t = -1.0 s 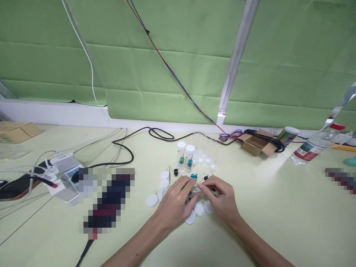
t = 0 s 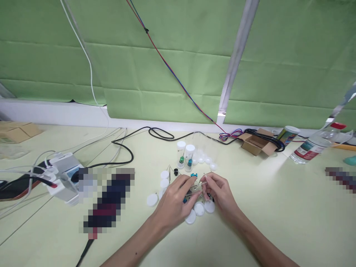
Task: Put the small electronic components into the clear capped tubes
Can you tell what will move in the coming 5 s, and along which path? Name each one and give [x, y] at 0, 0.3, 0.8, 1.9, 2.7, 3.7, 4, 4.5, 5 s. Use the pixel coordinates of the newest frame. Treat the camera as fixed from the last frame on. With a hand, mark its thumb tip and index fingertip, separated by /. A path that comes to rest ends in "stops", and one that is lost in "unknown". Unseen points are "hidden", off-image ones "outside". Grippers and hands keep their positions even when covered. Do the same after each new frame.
left hand: [196, 192]/[200, 180] [196, 191]/[200, 180] [197, 193]/[202, 183] [199, 194]/[200, 179] [199, 195]/[201, 180] [199, 197]/[202, 181] [200, 195]/[202, 181] [201, 197]/[203, 182] [201, 198]/[203, 185]
right hand: [207, 176]/[202, 183] [206, 177]/[200, 184] [205, 180]/[199, 187] [205, 182]/[196, 187] [202, 185]/[200, 194] [202, 188]/[200, 195] [201, 188]/[201, 197] [201, 190]/[201, 199] [201, 191]/[201, 198]

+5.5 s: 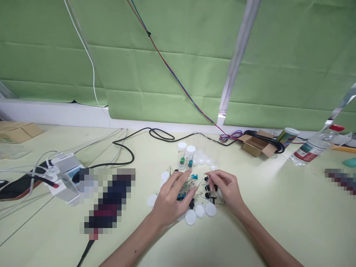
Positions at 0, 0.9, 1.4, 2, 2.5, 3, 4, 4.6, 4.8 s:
clear plastic tube: [186, 190] [171, 174] [165, 176] [155, 176] [150, 173] stops
blue component with wire leads: [181, 196] [167, 178] [161, 182] [154, 183] [150, 181] stops
left hand: [191, 187]/[194, 172] [176, 174]/[173, 162] [173, 176]/[166, 161] [163, 172]/[155, 159] [159, 170]/[148, 159] stops
right hand: [211, 174]/[206, 177] [210, 174]/[207, 174] [197, 175]/[193, 177] [170, 188]/[168, 186] [150, 208]/[153, 199] [158, 206]/[159, 200] [164, 203]/[162, 204] [165, 211]/[163, 202] [167, 210]/[165, 200]

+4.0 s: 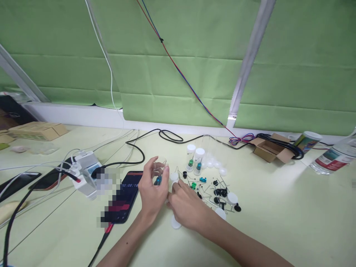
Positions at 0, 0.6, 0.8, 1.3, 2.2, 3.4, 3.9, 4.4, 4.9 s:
clear plastic tube: [159, 172] [159, 173] [159, 173] [159, 172] [160, 174] [172, 178] [179, 182] stops
blue component with wire leads: [159, 180] [159, 181] [159, 181] [159, 180] [159, 181] [169, 185] [174, 188] stops
left hand: [167, 169]/[158, 158] [168, 169]/[159, 158] [168, 169]/[159, 158] [167, 169]/[159, 158] [169, 169]/[161, 159] [180, 177]/[176, 166] [184, 183]/[185, 173] [187, 184]/[189, 171] [187, 185]/[189, 170]
right hand: [173, 203]/[171, 204] [174, 211]/[172, 202] [175, 210]/[174, 201] [174, 212]/[170, 203] [177, 216]/[177, 201] [192, 170]/[188, 166] [188, 172]/[185, 172] [188, 172]/[188, 175] [187, 171]/[190, 178]

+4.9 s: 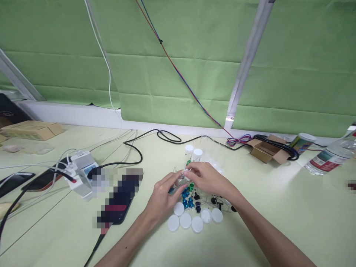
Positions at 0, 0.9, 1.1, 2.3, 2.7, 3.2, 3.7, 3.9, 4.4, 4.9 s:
clear plastic tube: [178, 184] [179, 186] [179, 186] [178, 187] [179, 186] [180, 187] [183, 179] [188, 174] [187, 177] [188, 179]
blue component with wire leads: [172, 190] [173, 193] [173, 193] [172, 193] [172, 193] [174, 193] [176, 186] [181, 181] [181, 185] [181, 187]
white round tube cap: [186, 174] [187, 177] [187, 177] [185, 176] [185, 176] [188, 177] [194, 169] [200, 162] [199, 161] [200, 165]
left hand: [185, 186]/[187, 171] [185, 188]/[187, 180] [185, 188]/[187, 180] [184, 187]/[187, 180] [184, 187]/[187, 178] [185, 187]/[186, 173] [186, 186]/[184, 170] [185, 185]/[183, 169] [184, 186]/[184, 173] [185, 189]/[184, 175]
right hand: [185, 171]/[188, 179] [182, 173]/[193, 183] [182, 174]/[192, 183] [180, 179]/[194, 183] [181, 180]/[193, 184] [182, 182]/[191, 184] [187, 169]/[194, 176] [194, 162]/[195, 166] [186, 175]/[186, 160] [186, 168]/[193, 170]

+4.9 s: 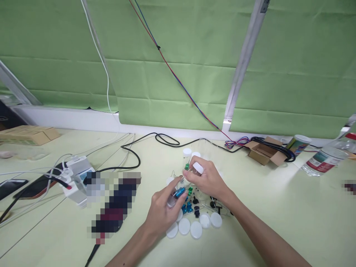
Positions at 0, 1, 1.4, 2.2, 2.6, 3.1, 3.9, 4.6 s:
clear plastic tube: [186, 183] [186, 186] [187, 186] [187, 189] stops
white round tube cap: [198, 168] [198, 171] [198, 171] [198, 173] stops
left hand: [184, 193]/[183, 179] [184, 194]/[183, 182] [184, 195]/[183, 183] [185, 196]/[185, 184] [186, 196]/[185, 186] [186, 197]/[185, 186] [186, 197]/[185, 188] [187, 198]/[185, 189]
right hand: [184, 172]/[192, 174] [189, 167]/[194, 176] [191, 166]/[192, 176] [187, 172]/[184, 165] [189, 171]/[184, 171] stops

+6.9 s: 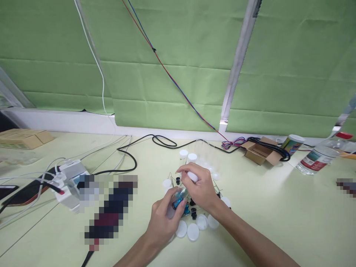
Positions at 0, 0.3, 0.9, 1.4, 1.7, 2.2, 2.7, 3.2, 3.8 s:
clear plastic tube: [182, 192] [179, 187] [175, 186] [181, 188] [201, 178] [207, 172] [204, 171] [206, 169] [183, 186]
blue component with wire leads: [177, 202] [175, 198] [185, 192] [194, 186] [199, 182] [207, 175] [203, 174] [205, 175] [179, 195]
white round tube cap: [192, 177] [186, 170] [182, 167] [184, 173] [206, 160] [211, 158] [206, 159] [210, 154] [193, 169]
left hand: [182, 200]/[182, 192] [178, 196]/[179, 189] [174, 195]/[177, 187] [178, 197]/[183, 187] [175, 192]/[179, 185] [178, 193]/[182, 188] [180, 193]/[183, 189] [181, 195]/[183, 189] [184, 195]/[181, 183]
right hand: [184, 173]/[177, 175] [176, 182]/[176, 161] [174, 179]/[174, 163] [176, 185]/[176, 170] [200, 170]/[198, 161] [206, 164]/[205, 158] [205, 164]/[202, 158] [208, 157]/[204, 154] [189, 170]/[190, 170]

